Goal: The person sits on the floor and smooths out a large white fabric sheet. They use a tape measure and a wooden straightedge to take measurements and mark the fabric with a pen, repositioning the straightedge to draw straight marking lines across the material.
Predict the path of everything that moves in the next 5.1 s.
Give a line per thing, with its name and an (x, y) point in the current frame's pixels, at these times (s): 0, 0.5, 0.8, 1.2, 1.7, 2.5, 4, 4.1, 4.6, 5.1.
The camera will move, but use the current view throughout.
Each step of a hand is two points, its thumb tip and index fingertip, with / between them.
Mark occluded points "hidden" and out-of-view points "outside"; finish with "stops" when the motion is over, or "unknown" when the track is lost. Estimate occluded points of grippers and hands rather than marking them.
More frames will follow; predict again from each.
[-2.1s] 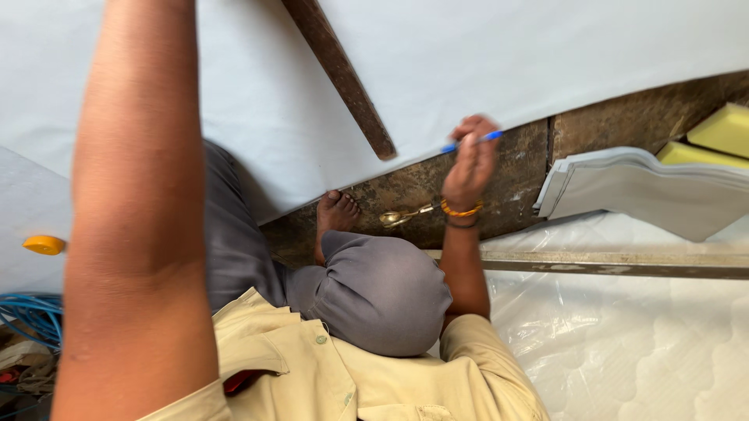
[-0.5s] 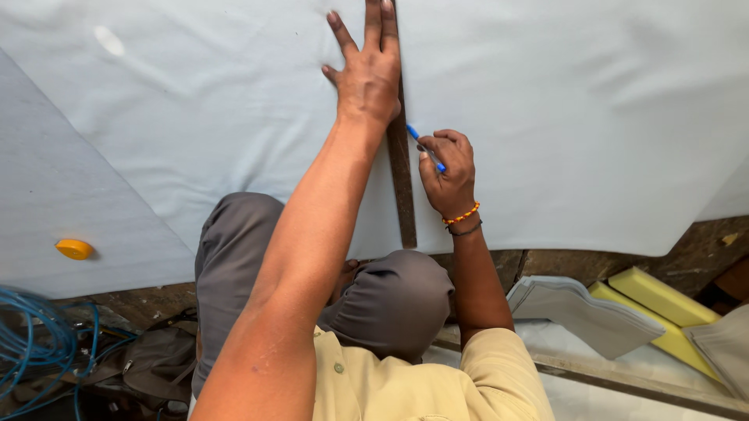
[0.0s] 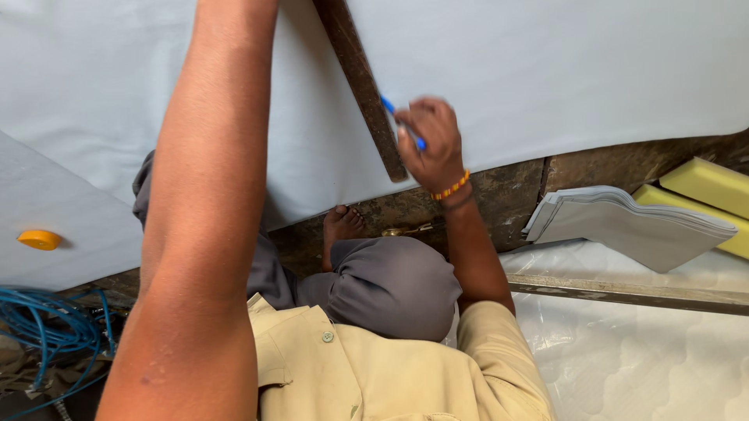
blue ballpoint pen: (404, 124) (417, 153) (406, 151) (413, 170) (402, 143) (361, 113) (140, 173) (175, 201) (156, 113) (123, 142)
dark wooden straightedge: (357, 86) (397, 166) (397, 166) (397, 166) (373, 150) outside (2, 340) stops
yellow tape measure: (40, 240) (40, 240) (40, 240) (40, 240) (40, 240) (40, 240) (118, 224) (149, 240) (219, 251) (208, 259)
right hand: (404, 125)/(398, 112) (416, 157)/(412, 144) (409, 160)/(404, 148) (405, 168)/(409, 169) (386, 153)/(406, 142) (358, 146)/(378, 134) (149, 191)/(166, 179) (164, 217)/(181, 209) (151, 122)/(159, 119) (102, 133)/(88, 125)

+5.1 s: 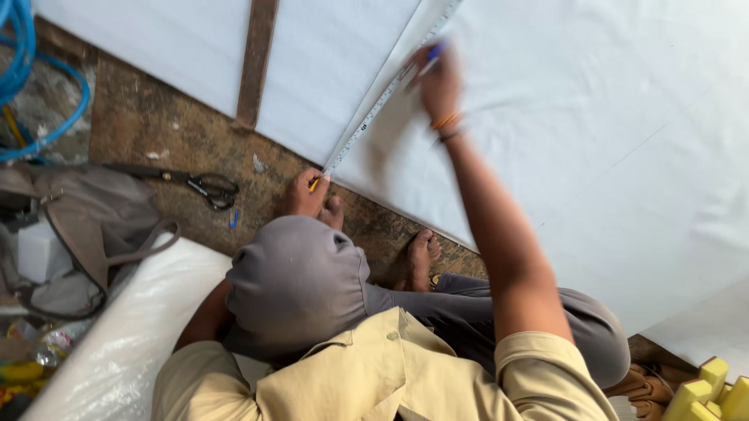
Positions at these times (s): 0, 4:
left hand: (326, 177)/(322, 183) (314, 188)/(310, 188)
right hand: (423, 45)/(431, 35) (385, 57)/(398, 59)

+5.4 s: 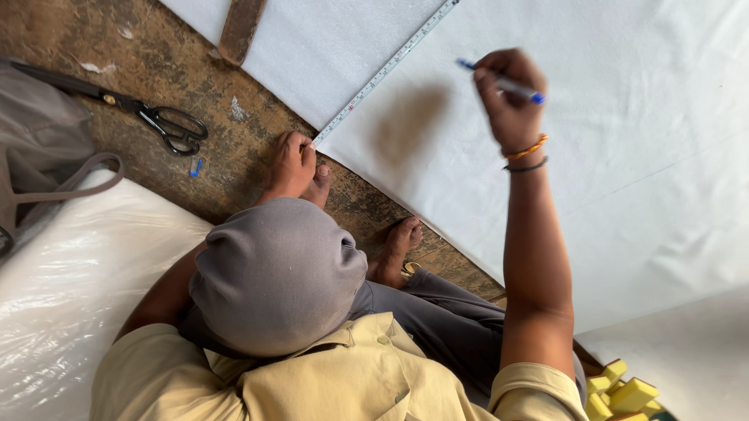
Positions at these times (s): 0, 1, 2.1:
blue ballpoint pen: (502, 82) (417, 101) (476, 71)
right hand: (480, 69)/(478, 67) (406, 92)/(400, 85) (460, 64)/(459, 52)

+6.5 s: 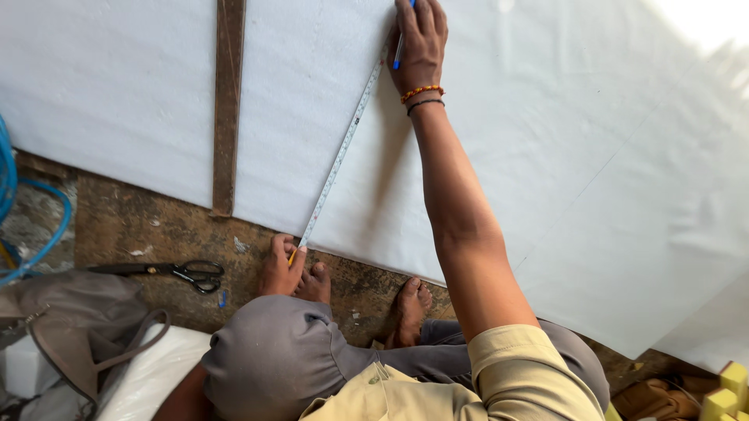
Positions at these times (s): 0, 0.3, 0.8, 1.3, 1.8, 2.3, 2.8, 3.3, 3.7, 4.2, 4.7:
blue ballpoint pen: (403, 37) (402, 33) (400, 31) (397, 60) (434, 36) outside outside outside outside outside outside
yellow tape measure: (293, 256) (339, 153) (371, 102) (372, 125) (370, 129) (370, 129) (371, 126) (391, 85) (411, 48) stops
left hand: (304, 245)/(292, 234) (351, 150)/(344, 106) (375, 108)/(369, 58) (377, 132)/(374, 97) (379, 144)/(376, 107) (383, 146)/(380, 109) (384, 146)/(380, 110) (411, 100)/(409, 55) (433, 60)/(426, 18) stops
right hand: (398, 7)/outside (396, 14)/outside (395, 24)/outside (389, 60)/(390, 32) (431, 34)/outside outside outside outside outside outside outside

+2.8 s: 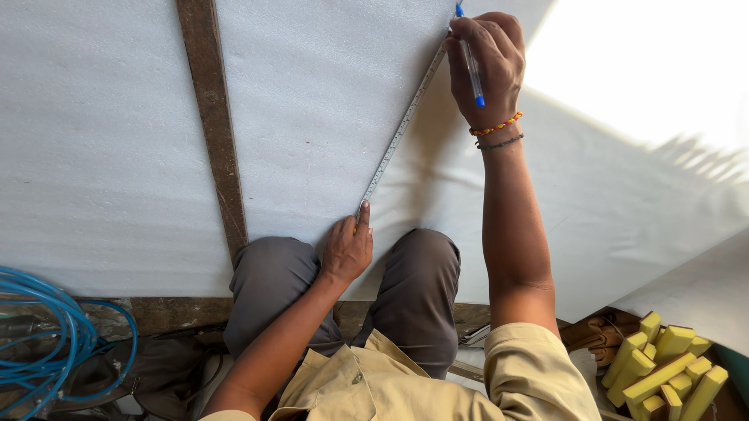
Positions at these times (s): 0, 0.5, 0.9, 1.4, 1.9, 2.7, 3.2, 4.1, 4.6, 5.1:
blue ballpoint pen: (470, 56) (469, 58) (474, 58) (510, 43) (494, 40) (434, 223) (400, 381) (476, 337) (498, 324) (450, 304)
yellow tape measure: (358, 218) (372, 202) (388, 169) (389, 168) (389, 169) (349, 243) (282, 331) (431, 245) (476, 303) (439, 295)
left hand: (371, 233)/(364, 203) (390, 210)/(386, 176) (408, 178)/(400, 141) (408, 179)/(399, 139) (408, 179)/(400, 140) (362, 237)/(357, 200) (278, 316)/(268, 286) (450, 236)/(467, 213) (486, 280)/(484, 276) (444, 280)/(440, 279)
right hand: (450, 34)/(454, 24) (452, 32)/(455, 23) (454, 34)/(458, 24) (485, 37)/(480, 28) (477, 41)/(469, 37) (421, 207)/(422, 197) (375, 374)/(377, 373) unknown

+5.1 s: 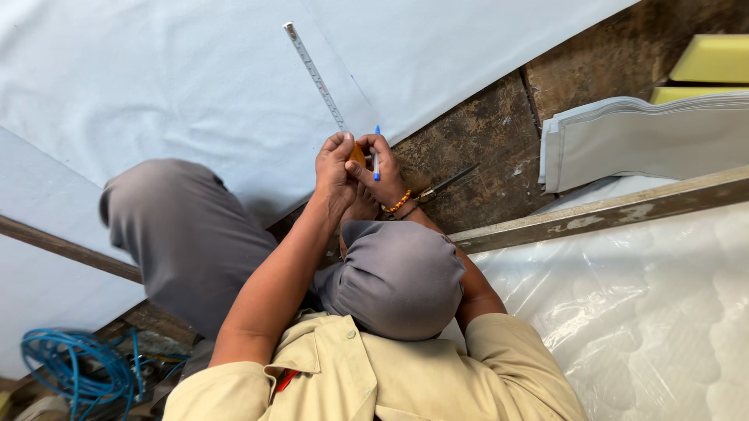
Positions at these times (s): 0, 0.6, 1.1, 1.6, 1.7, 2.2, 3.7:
blue ballpoint pen: (377, 154) (421, 196) (422, 190) (415, 191) (414, 191) (416, 196) (407, 176)
yellow tape measure: (356, 154) (416, 191) (414, 189) (406, 190) (404, 190) (406, 192) (396, 175)
left hand: (348, 133)/(347, 137) (272, 20)/(264, 33) unknown
right hand: (346, 161)/(357, 143) (406, 188)/(412, 183) (404, 179)/(411, 181) (400, 180)/(405, 189) (399, 180)/(404, 188) (400, 183)/(406, 190) (390, 165)/(399, 177)

